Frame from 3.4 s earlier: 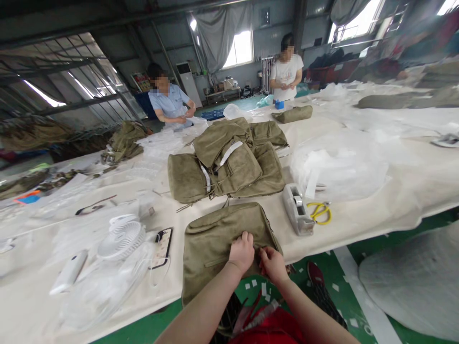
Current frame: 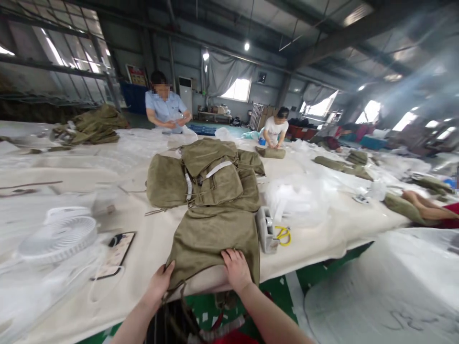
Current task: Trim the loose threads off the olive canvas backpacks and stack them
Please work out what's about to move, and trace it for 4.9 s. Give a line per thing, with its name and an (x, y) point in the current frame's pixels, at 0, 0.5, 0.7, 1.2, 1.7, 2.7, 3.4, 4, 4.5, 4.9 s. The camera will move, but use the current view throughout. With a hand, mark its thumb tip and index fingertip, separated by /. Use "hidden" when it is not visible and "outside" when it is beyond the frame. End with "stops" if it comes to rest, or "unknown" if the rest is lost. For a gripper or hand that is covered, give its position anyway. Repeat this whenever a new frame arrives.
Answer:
olive canvas bag: (215, 241) (226, 241) (227, 239) (229, 241) (229, 242) (219, 235) (217, 236) (219, 239) stops
white wrapping strip: hidden hidden hidden hidden hidden (285, 211) (278, 213) (172, 338) (131, 322) (140, 326)
left hand: (174, 260)/(175, 262) (196, 268)/(177, 242) (199, 270)/(176, 246) (208, 275)/(198, 236) (211, 284)/(212, 241) (199, 257)/(191, 232) (212, 254)/(198, 234) (187, 272)/(190, 282) (144, 315)/(134, 329) (144, 320)/(142, 341)
right hand: (225, 263)/(222, 251) (192, 295)/(197, 297) (189, 293)/(185, 303) (198, 293)/(199, 298) (186, 304)/(190, 309) (282, 218)/(279, 218) (276, 226)/(272, 222) outside (183, 292)/(186, 305) (185, 295)/(187, 300)

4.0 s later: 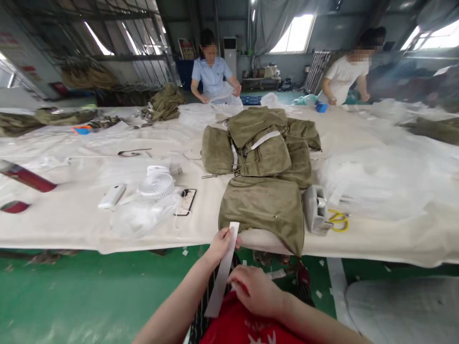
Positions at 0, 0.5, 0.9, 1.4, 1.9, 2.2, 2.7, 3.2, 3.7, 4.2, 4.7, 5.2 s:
white wrapping strip: (224, 268) (197, 248) (203, 252) (211, 264) (206, 276) (211, 277) (205, 272) (210, 272) (206, 295) (210, 295) (210, 292) (211, 286)
left hand: (234, 228)/(236, 236) (205, 247)/(200, 253) (205, 250)/(205, 261) (213, 264)/(212, 269) (208, 280)/(206, 283) (212, 279)/(209, 283) (210, 270)/(206, 276) (216, 263)/(216, 270) (221, 259)/(213, 274) (225, 266)/(214, 280) (228, 252)/(220, 264) (228, 248)/(222, 261)
right hand: (238, 285)/(230, 286) (230, 241)/(232, 250) (231, 243)/(233, 247) (229, 252)/(229, 252) (235, 232)/(233, 239) (233, 235)/(233, 239) (231, 238)/(231, 243) (224, 252)/(226, 253) (225, 252)/(231, 257) (230, 247)/(234, 252) (237, 243)/(238, 248) (237, 239)/(238, 246)

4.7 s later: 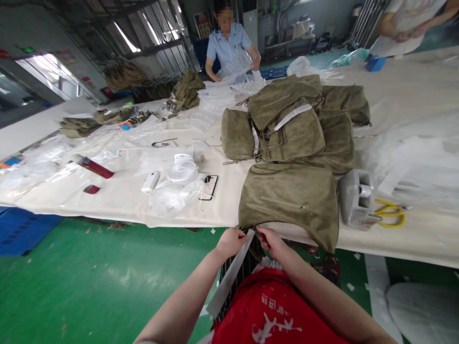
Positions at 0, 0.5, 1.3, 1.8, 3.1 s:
white wrapping strip: (232, 270) (233, 266) (236, 266) (237, 268) (246, 239)
left hand: (248, 237)/(241, 247) (249, 233)/(243, 245) (250, 238)/(247, 246) (251, 233)/(248, 243) (245, 224)/(245, 229)
right hand: (258, 229)/(259, 234) (259, 225)/(260, 232) (259, 226)/(256, 230) (258, 224)/(255, 229) (249, 225)/(247, 229)

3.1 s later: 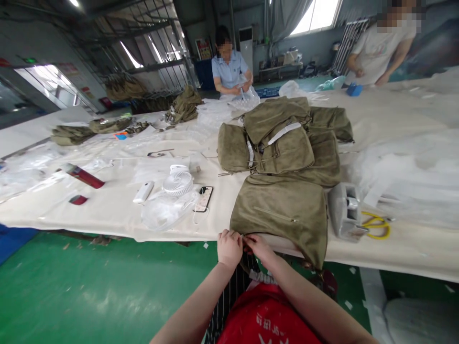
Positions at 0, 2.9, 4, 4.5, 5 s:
white wrapping strip: (240, 252) (242, 243) (229, 271) (230, 279) (243, 249)
left hand: (239, 237)/(240, 242) (242, 259)/(246, 253) (242, 247)/(241, 257) (241, 250)/(240, 257) (238, 257)/(241, 259)
right hand: (244, 238)/(242, 242) (360, 240)/(357, 246) (243, 252)/(246, 259) (241, 253)/(240, 258) (249, 239)/(250, 258)

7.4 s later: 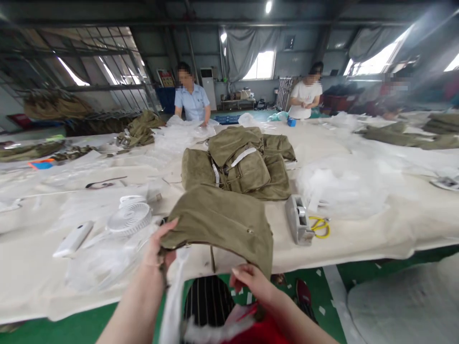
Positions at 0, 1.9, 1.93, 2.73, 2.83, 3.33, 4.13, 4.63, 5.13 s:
white wrapping strip: (174, 296) (256, 290) stops
white wrapping strip: hidden (305, 206) (304, 205) (206, 272) (202, 276) (180, 310) (200, 294) (199, 301) (207, 289)
left hand: (185, 224)/(189, 221) (233, 249)/(227, 236) (235, 249)/(229, 237) (212, 246)/(212, 249) (206, 251)/(204, 254) (198, 273)/(196, 274) (208, 295)/(203, 308) (220, 279)/(214, 289) (230, 259)/(225, 269)
right hand: (233, 271)/(232, 290) (305, 208)/(303, 207) (305, 208)/(303, 207) outside/(209, 341) (222, 327)/(218, 328) (234, 266)/(235, 271) (229, 258)/(230, 257) (223, 268)/(226, 272) (228, 251)/(235, 265)

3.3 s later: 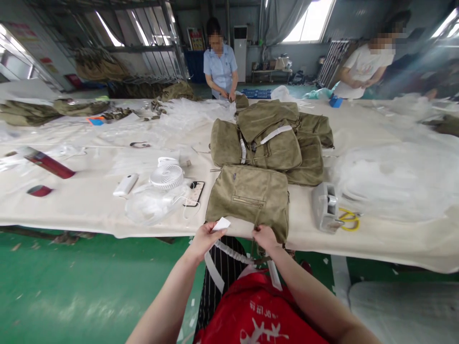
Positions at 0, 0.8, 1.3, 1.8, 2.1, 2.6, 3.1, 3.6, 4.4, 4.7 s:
white wrapping strip: (211, 253) (227, 246) (225, 251) (230, 244) (230, 246) (236, 237) (240, 235) (242, 233) (243, 237) (243, 233)
left hand: (227, 230)/(224, 231) (234, 249)/(228, 257) (244, 239)/(237, 246) (253, 227)/(246, 233) (250, 224)/(248, 232) (258, 215)/(254, 223) (258, 209)/(256, 216) stops
right hand: (253, 234)/(254, 238) (255, 224)/(254, 224) (247, 231)/(248, 236) (252, 220)/(256, 232) (261, 215)/(262, 211) (265, 213)/(261, 211) (265, 213)/(261, 212) (261, 207)/(260, 215) stops

